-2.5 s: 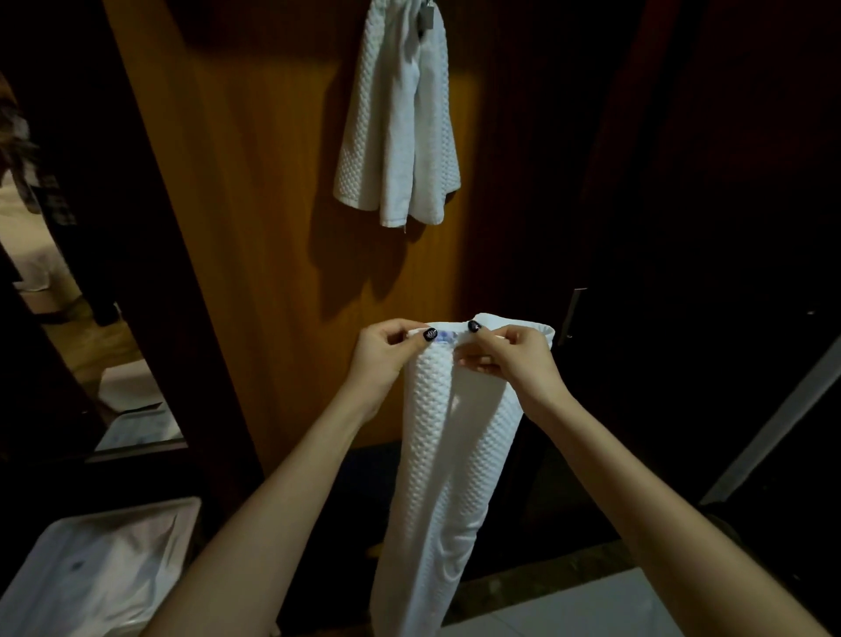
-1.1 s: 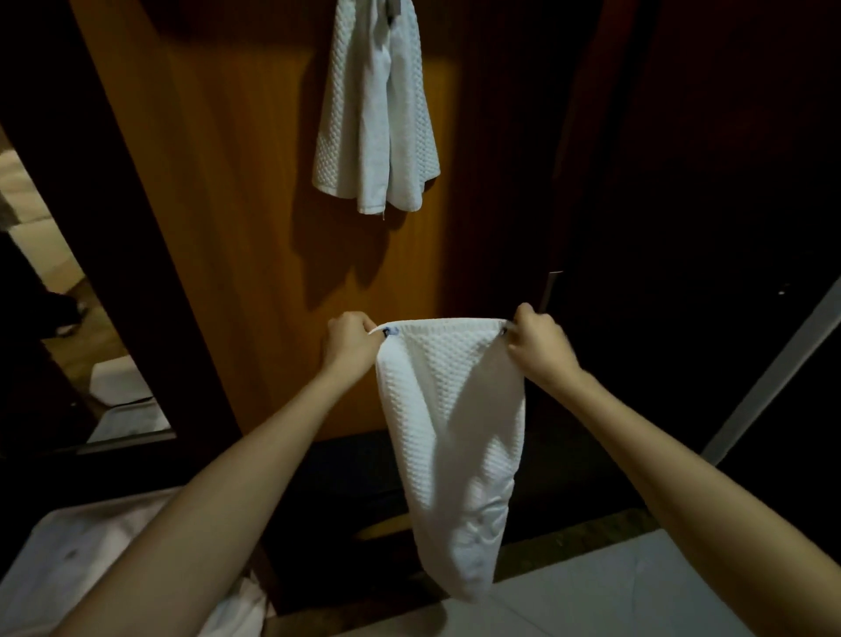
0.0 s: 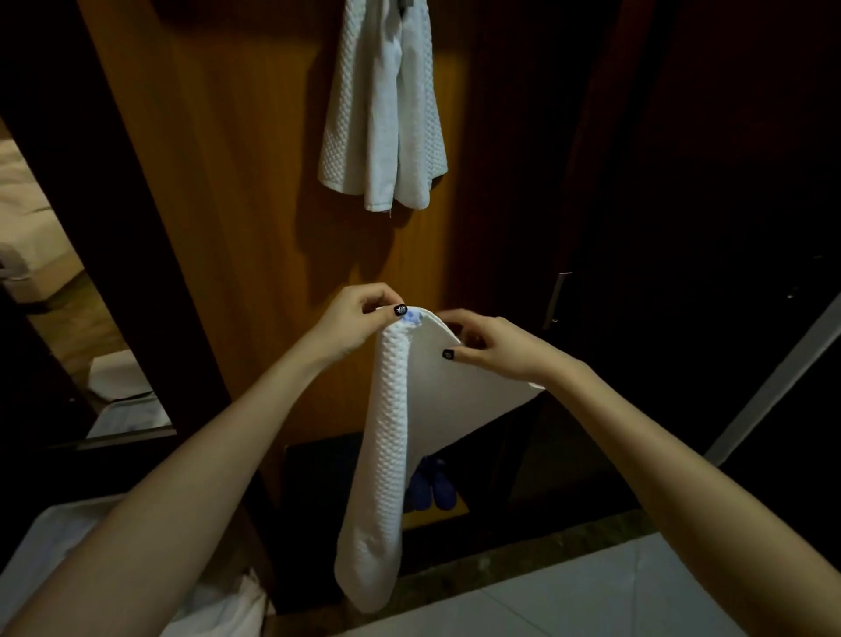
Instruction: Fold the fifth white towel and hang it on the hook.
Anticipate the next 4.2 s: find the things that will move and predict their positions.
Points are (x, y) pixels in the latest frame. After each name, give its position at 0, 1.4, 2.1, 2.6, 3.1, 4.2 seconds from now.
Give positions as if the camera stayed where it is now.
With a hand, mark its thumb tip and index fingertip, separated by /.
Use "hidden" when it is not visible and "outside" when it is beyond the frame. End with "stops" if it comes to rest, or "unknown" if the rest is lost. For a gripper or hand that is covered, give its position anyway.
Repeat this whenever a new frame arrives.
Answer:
white textured towel: (394, 433) (400, 463) (424, 499) (444, 472) (432, 453) (429, 419)
left hand: (403, 309)/(406, 313) (388, 333)/(385, 326) (390, 378)/(411, 376) (395, 355)/(421, 362) (426, 340)/(427, 341) (413, 268)/(378, 190)
right hand: (445, 351)/(434, 325) (442, 370)/(449, 369) (456, 357)/(462, 366) (477, 348)/(483, 356) (467, 330)/(476, 337) (452, 214)/(468, 214)

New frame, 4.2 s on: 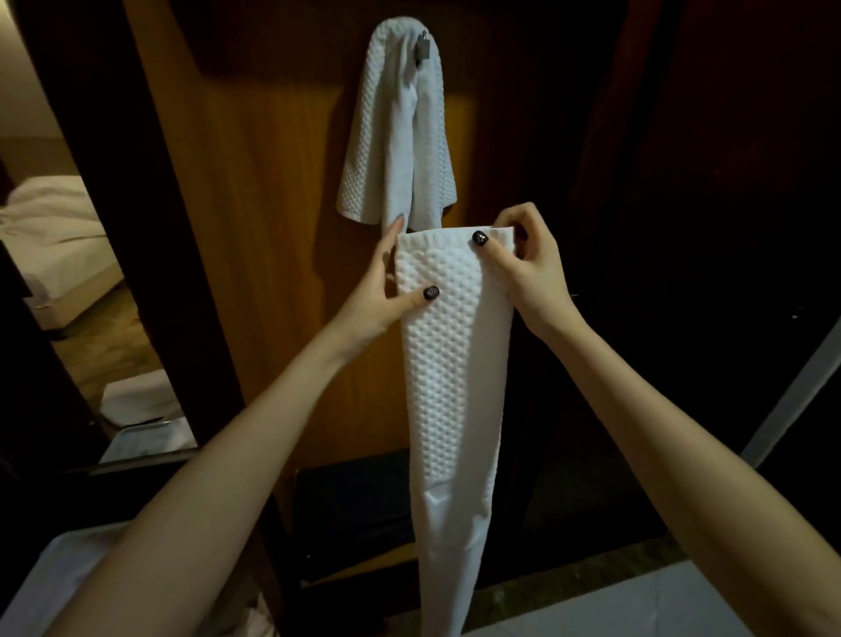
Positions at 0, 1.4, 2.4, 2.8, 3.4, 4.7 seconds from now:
white textured towel: (455, 427) (492, 439) (510, 419) (500, 410) (491, 402) (485, 404)
left hand: (438, 286)/(405, 216) (448, 339)/(426, 321) (490, 364)/(493, 356) (483, 353)/(487, 336) (459, 351)/(477, 350) (474, 329)/(468, 303)
right hand: (473, 237)/(488, 237) (513, 299)/(501, 283) (547, 271)/(543, 260) (540, 262)/(535, 249) (549, 246)/(543, 234) (561, 272)/(575, 254)

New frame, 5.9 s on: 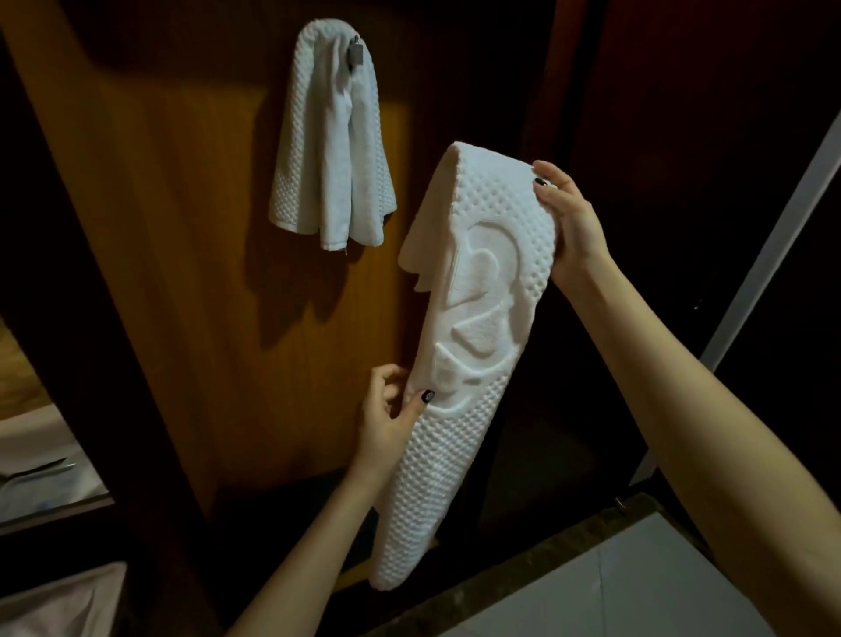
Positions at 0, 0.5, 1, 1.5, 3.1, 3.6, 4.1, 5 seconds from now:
white textured towel: (473, 322) (477, 329) (467, 339) (373, 259) (306, 11) (317, 9) (328, 14) (333, 10)
left hand: (426, 387)/(410, 371) (444, 401)/(430, 401) (410, 401)/(406, 396) (315, 296)/(335, 289) unknown
right hand: (530, 191)/(530, 169) (530, 185)/(532, 160) (537, 202)/(539, 180) (505, 157)/(512, 116) (399, 31)/(403, 27) (394, 85)/(403, 76) (400, 132)/(413, 120) (383, 97)/(385, 73)

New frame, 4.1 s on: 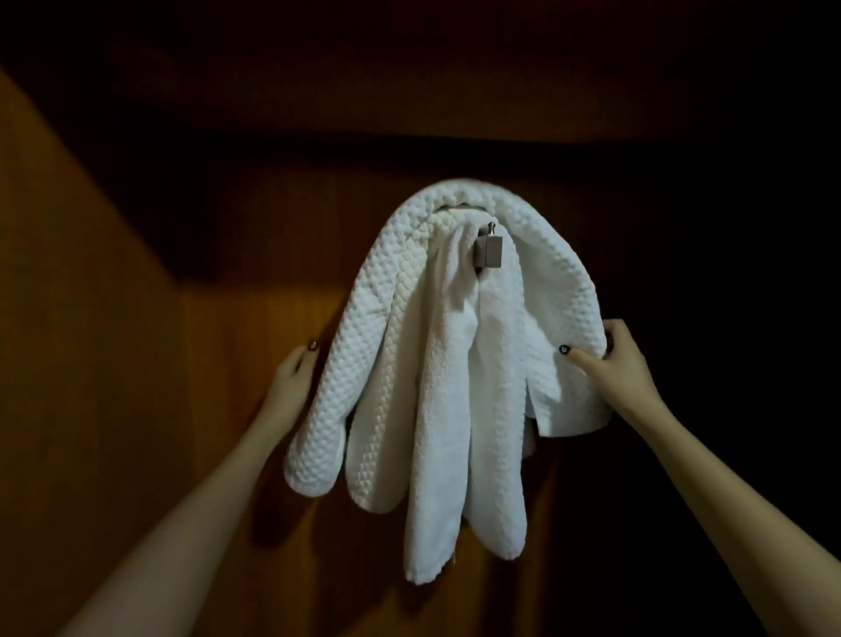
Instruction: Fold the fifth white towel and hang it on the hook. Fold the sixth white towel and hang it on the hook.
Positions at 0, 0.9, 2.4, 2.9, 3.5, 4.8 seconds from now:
white textured towel: (453, 197) (461, 191) (464, 197) (623, 521) stops
left hand: (317, 347)/(333, 354) (392, 245)/(388, 221) (391, 432)/(389, 408) outside/(417, 600) unknown
right hand: (560, 342)/(583, 322) (534, 294)/(539, 260) (528, 429)/(499, 418) outside unknown

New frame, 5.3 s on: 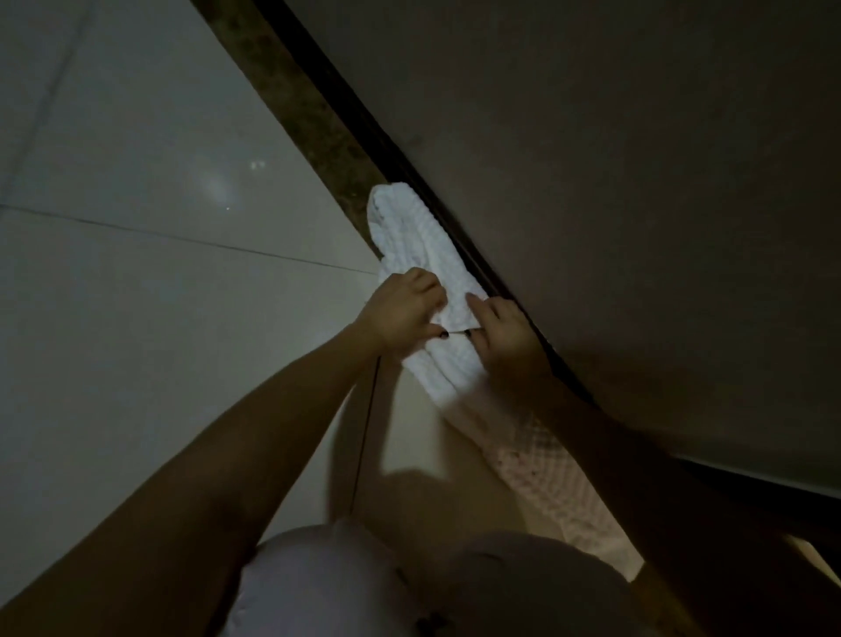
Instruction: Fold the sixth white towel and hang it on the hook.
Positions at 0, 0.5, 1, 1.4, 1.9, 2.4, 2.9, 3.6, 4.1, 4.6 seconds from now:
left hand: (447, 331)/(436, 304) (427, 202)/(414, 225) unknown
right hand: (481, 327)/(478, 311) (487, 255)/(479, 273) unknown

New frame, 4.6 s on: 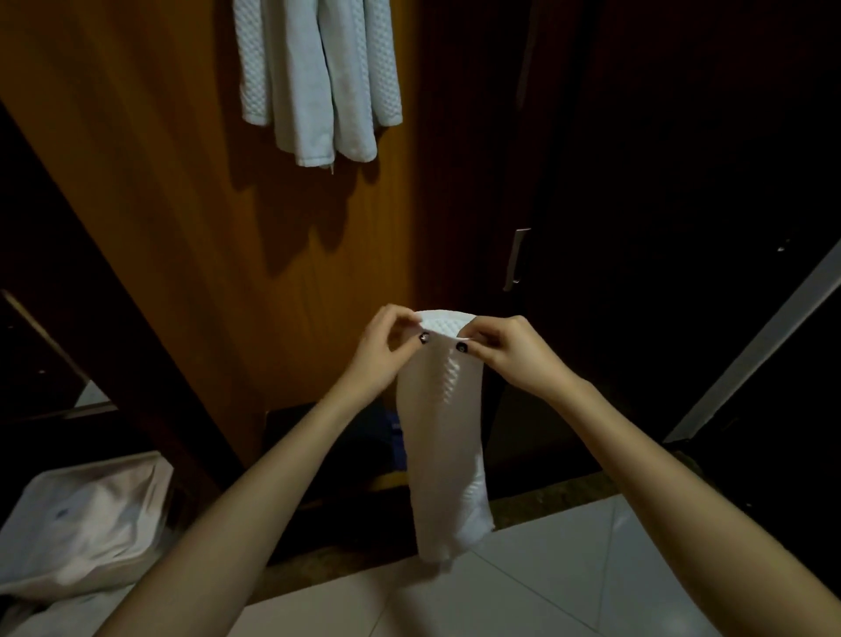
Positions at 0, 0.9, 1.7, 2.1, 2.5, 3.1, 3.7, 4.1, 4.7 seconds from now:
white textured towel: (444, 440) (481, 436) (470, 428) (498, 411) (471, 400) (427, 416) (429, 419) (424, 404) (432, 401)
left hand: (421, 335)/(418, 328) (514, 320)/(512, 326) (491, 317)/(475, 320) (427, 353)/(404, 349) (433, 294)/(420, 301) (432, 297)/(423, 295) (440, 286)/(448, 271) (440, 278)/(443, 263) (426, 261)/(402, 249)
right hand: (459, 343)/(454, 341) (530, 313)/(534, 307) (528, 292)/(535, 291) (561, 283)/(565, 286) (587, 292)/(582, 292) (469, 317)/(467, 312) (464, 279)/(468, 277) (445, 269)/(450, 271) (474, 264)/(488, 265)

